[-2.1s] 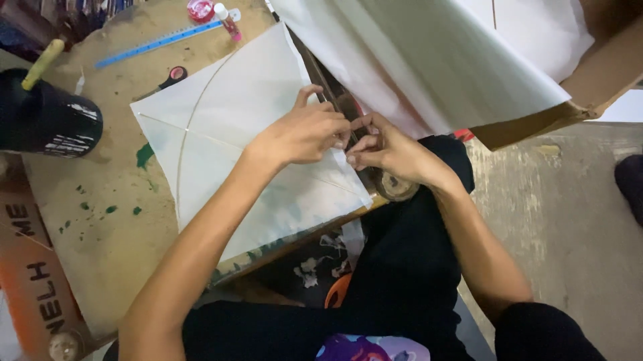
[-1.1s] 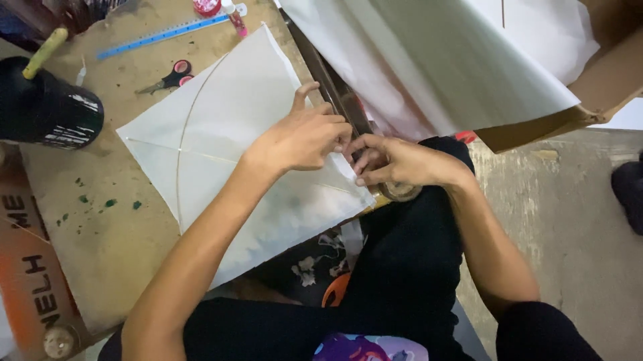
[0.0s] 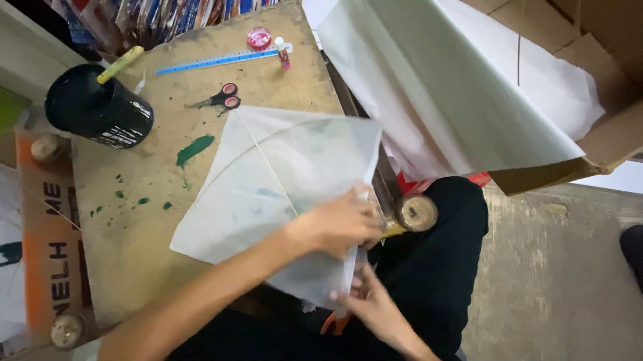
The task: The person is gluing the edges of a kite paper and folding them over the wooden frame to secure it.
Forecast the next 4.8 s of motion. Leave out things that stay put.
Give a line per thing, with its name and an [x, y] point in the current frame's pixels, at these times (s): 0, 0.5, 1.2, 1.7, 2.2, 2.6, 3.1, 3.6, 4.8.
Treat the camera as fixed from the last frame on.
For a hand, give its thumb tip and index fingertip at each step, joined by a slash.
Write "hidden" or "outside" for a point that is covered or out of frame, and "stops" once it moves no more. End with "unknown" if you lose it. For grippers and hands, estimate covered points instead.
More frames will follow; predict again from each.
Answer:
white paper kite with wooden frame: [283, 201] [278, 212] [275, 205] [274, 184] [282, 182] [281, 180] [283, 174] [280, 174] [278, 179]
left hand: [356, 248]/[365, 247] [326, 304]/[339, 298] [332, 253]/[348, 234] [293, 262]/[311, 248] [291, 254]/[306, 241] [292, 252]/[305, 237] [307, 259]/[310, 233] [365, 220]/[376, 204] [337, 143]/[338, 122]
right hand: [333, 294]/[340, 264] [375, 188]/[383, 182] [380, 183]/[378, 160] [376, 211]/[381, 188] [381, 209]/[389, 186] [383, 212]/[388, 185] [406, 214]/[407, 182] [393, 227]/[388, 196] [363, 175]/[359, 145]

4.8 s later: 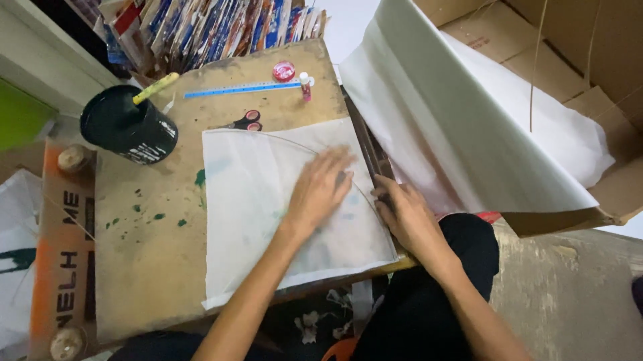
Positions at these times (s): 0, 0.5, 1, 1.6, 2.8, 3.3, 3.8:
pink glue stick: [305, 87] [305, 87] [368, 100] [354, 111] [357, 119] [358, 131] [370, 141]
left hand: [353, 175]/[355, 156] [363, 174]/[345, 148] [355, 164]/[347, 139] [356, 161]/[343, 138] [358, 169]/[341, 138] [359, 174]/[344, 136] [362, 174]/[356, 158]
right hand: [377, 208]/[374, 179] [322, 111]/[326, 91] [357, 99]/[358, 94] [345, 122]/[354, 113] [349, 130]/[357, 122] [352, 145]/[359, 135] [363, 153]/[370, 143]

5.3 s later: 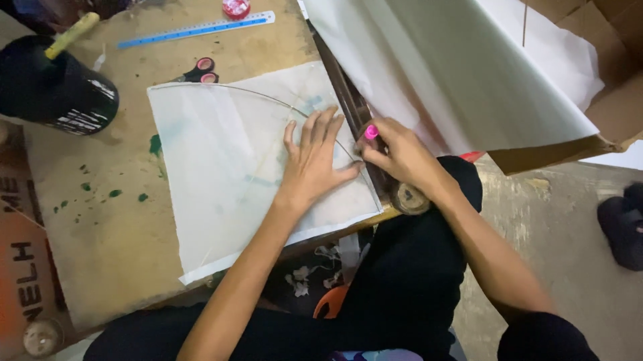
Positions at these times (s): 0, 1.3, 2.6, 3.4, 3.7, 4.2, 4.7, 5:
white paper kite with wooden frame: [261, 165] [260, 160] [265, 169] [266, 168] [268, 167] [269, 166] [272, 160] [272, 158]
pink glue stick: [369, 135] [386, 186] [295, 18] [257, 30] stops
left hand: [360, 169]/[341, 120] [374, 207]/[350, 139] [332, 159]/[317, 122] [303, 67]/[298, 54] [311, 66]/[308, 60] [323, 66]/[316, 68] [330, 57]/[329, 54] [328, 54]/[326, 51]
right hand: [359, 150]/[364, 138] [378, 197]/[377, 187] [288, 32]/[290, 18] [313, 50]/[314, 42] [331, 71]/[326, 57] [334, 70]/[331, 59] [341, 77]/[337, 73] [344, 104]/[342, 109]

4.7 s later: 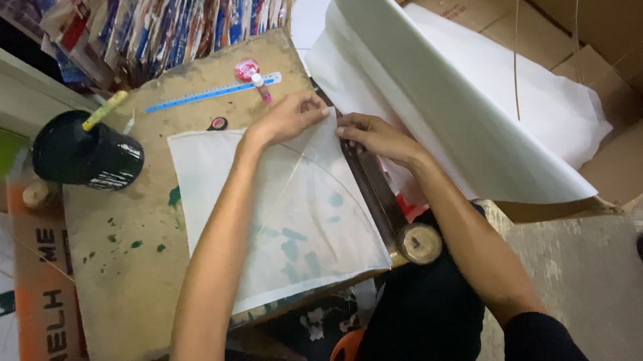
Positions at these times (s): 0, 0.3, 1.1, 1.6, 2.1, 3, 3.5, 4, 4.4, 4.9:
white paper kite with wooden frame: [276, 211] [274, 210] [281, 210] [275, 212] [272, 212] [271, 215] [273, 217] [272, 215] [267, 218] [266, 219]
left hand: [327, 114]/[327, 110] [323, 113]/[322, 110] [319, 106]/[314, 109] [312, 116]/[309, 115] [358, 212]/[367, 205] [376, 252]/[374, 251] [379, 248]/[378, 253] [356, 260]/[374, 256] [352, 267]/[373, 256] [347, 264]/[371, 260]
right hand: [337, 132]/[335, 126] [340, 157]/[340, 161] [373, 212]/[374, 224] [400, 250]/[397, 249] [401, 273]/[405, 271] [385, 274]/[401, 267] [387, 278]/[391, 275] [390, 281]/[386, 279] [393, 263]/[384, 256] [381, 263]/[371, 237]

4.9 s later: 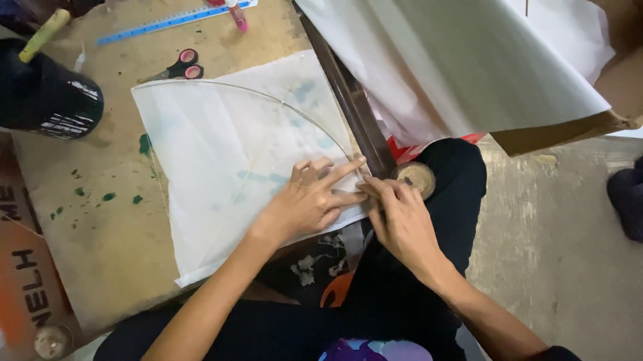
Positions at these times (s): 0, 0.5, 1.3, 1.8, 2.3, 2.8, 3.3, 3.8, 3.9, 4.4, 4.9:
left hand: [340, 205]/[365, 199] [342, 206]/[364, 197] [341, 209]/[357, 199] [348, 209]/[363, 196] [337, 196]/[358, 180] [328, 165]/[343, 150] [322, 160]/[338, 142] [327, 153]/[340, 145] [327, 153]/[340, 144] [325, 154]/[338, 145] [321, 153]/[337, 140]
right hand: [375, 202]/[365, 175] [378, 198]/[363, 176] [375, 194]/[355, 176] [383, 189]/[360, 169] [376, 160]/[361, 137] [363, 152]/[352, 124] [364, 163]/[347, 137] [363, 170]/[343, 141] [369, 165]/[349, 139] [366, 160]/[345, 135] [368, 156]/[344, 133]

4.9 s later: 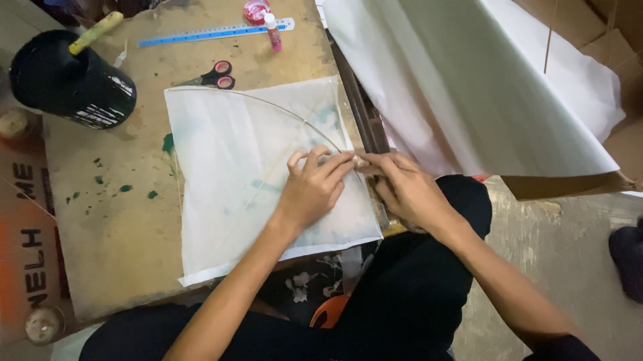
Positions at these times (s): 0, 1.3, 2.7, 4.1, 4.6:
left hand: [337, 174]/[354, 163] [334, 155]/[347, 137] [332, 134]/[333, 118] [331, 126]/[330, 103] [327, 116]/[328, 99]
right hand: [383, 183]/[362, 157] [364, 142]/[350, 113] [345, 104]/[330, 85] [351, 100]/[326, 71] [358, 98]/[336, 76]

